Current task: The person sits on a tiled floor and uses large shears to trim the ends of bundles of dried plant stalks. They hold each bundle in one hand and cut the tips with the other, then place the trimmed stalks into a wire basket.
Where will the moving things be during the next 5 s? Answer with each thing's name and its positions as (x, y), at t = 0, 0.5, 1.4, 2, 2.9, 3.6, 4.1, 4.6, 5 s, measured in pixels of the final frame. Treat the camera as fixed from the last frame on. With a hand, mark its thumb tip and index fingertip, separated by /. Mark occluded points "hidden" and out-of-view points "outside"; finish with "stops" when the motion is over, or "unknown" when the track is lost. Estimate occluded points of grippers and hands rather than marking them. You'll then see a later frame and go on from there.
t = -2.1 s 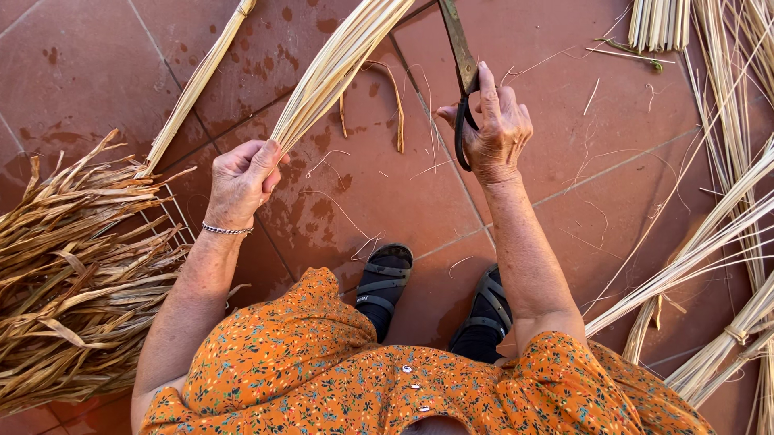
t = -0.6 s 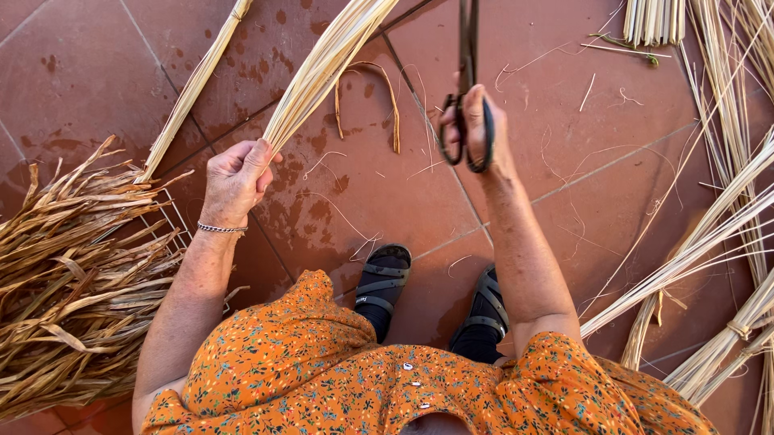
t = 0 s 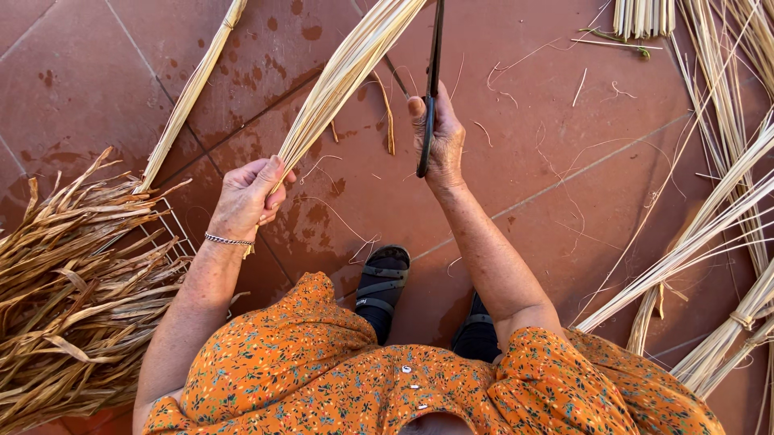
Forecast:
large black-handled shears: (432, 97) (438, 96) (491, 87) (480, 59) (485, 38) (495, 47) (480, 53) (487, 70) (500, 70)
pale stalk bundle tied near its base: (341, 75) (340, 74) (342, 74) (360, 108) (369, 83) (219, 21) (223, 29) (225, 34) (227, 37)
left hand: (276, 160)/(291, 181) (277, 160)/(292, 179) (276, 160)/(291, 178) (299, 194)/(286, 188) (297, 163)/(304, 176) (197, 93)/(205, 93) unknown
right hand: (409, 101)/(430, 74) (412, 102)/(446, 70) (490, 76)/(473, 78) (484, 21)/(460, 32) (490, 2)/outside (511, 19)/(469, 23) (490, 17)/(460, 26) (487, 32)/(472, 41) (497, 45)/(484, 50)

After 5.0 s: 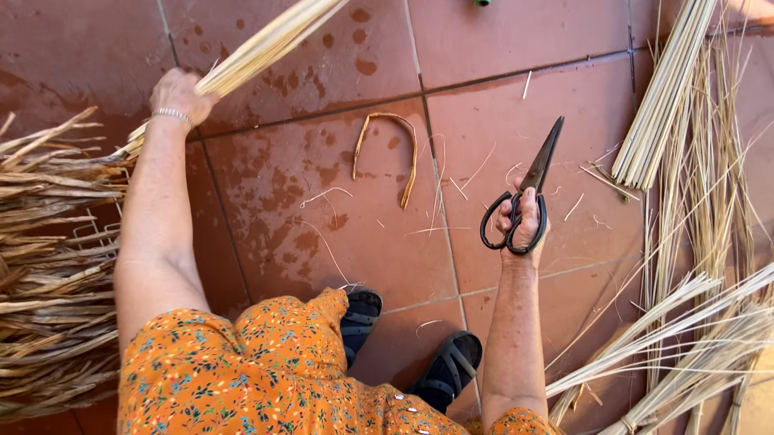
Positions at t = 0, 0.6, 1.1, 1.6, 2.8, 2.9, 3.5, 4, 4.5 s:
large black-handled shears: (527, 193) (392, 214) (392, 189) (388, 188) (489, 192) (494, 194) (506, 205) (546, 221) (544, 312)
pale stalk bundle tied near its base: (272, 42) (351, 157) (361, 200) (358, 169) (248, 64) (179, 45) (300, 1) (312, 72) (331, 65)
slim stalk bundle tied at its middle: (137, 139) (365, 189) (316, 182) (339, 165) (226, 45) (152, 15) outside (289, 52) (293, 35)
left hand: (236, 91)/(215, 79) (391, 166)/(382, 169) (339, 205)/(341, 198) (340, 209)/(345, 213) (222, 105)/(249, 118) (138, 42)/(204, 61) (262, 95)/(250, 80) (281, 127)/(295, 137) (289, 146)/(289, 141)
right hand: (535, 176)/(517, 168) (375, 204)/(376, 203) (360, 179)/(369, 166) (358, 179)/(372, 165) (470, 176)/(485, 169) (473, 175)/(488, 168) (486, 186)/(502, 179) (519, 214)/(538, 202) (527, 324)/(545, 312)

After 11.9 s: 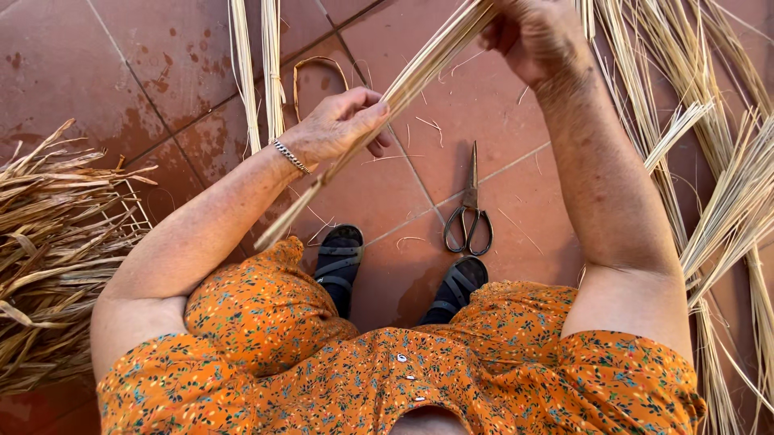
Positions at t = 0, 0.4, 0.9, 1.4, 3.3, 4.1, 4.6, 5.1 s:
long bundle of pale split stalks: (417, 75) (404, 66) (390, 77) (395, 67) (391, 56) (388, 56) (409, 68) (405, 69)
left hand: (383, 111)/(388, 112) (369, 94)/(374, 103) (353, 93)/(362, 96) (367, 103)/(359, 99) (364, 97)/(360, 97) (359, 99)/(354, 100) (368, 114)/(365, 114) (373, 105)/(369, 107)
right hand: outside (464, 9)/outside (470, 29)/(464, 13) (475, 37)/(466, 27) (527, 11)/(527, 5) unknown

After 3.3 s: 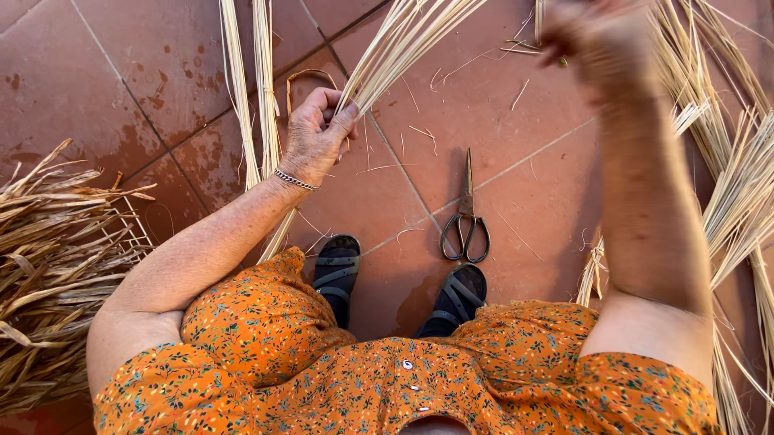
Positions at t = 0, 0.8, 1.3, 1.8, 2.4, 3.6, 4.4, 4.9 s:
long bundle of pale split stalks: (381, 66) (378, 67) (398, 78) (395, 79) (379, 70) (378, 74) (393, 79) (385, 75)
left hand: (355, 107)/(352, 108) (350, 110)/(346, 111) (359, 124)/(357, 125) (364, 115)/(361, 118) (355, 105)/(353, 106) (361, 111)/(354, 106) (370, 119)/(367, 120) (350, 119)/(352, 127)

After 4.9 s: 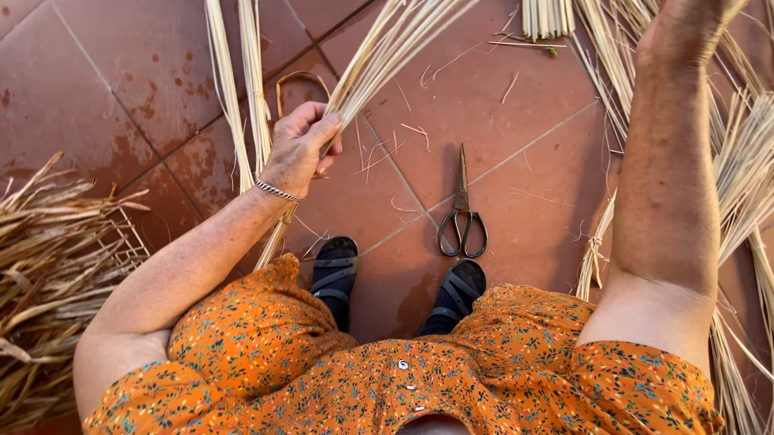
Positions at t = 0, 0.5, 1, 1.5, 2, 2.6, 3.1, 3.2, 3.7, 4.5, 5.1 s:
long bundle of pale split stalks: (369, 70) (360, 64) (378, 70) (315, 92) (321, 99) (328, 82) (359, 82) (361, 71) (352, 80) (356, 79) (363, 74)
left hand: (336, 117)/(339, 125) (318, 120)/(320, 126) (324, 148)/(324, 145) (170, 174)/(170, 162) (305, 120)/(285, 71) (216, 165)/(199, 163) (348, 89)/(347, 91) (353, 71)/(355, 90) (360, 94)/(351, 84) (365, 89)/(360, 82) (372, 88)/(362, 80)

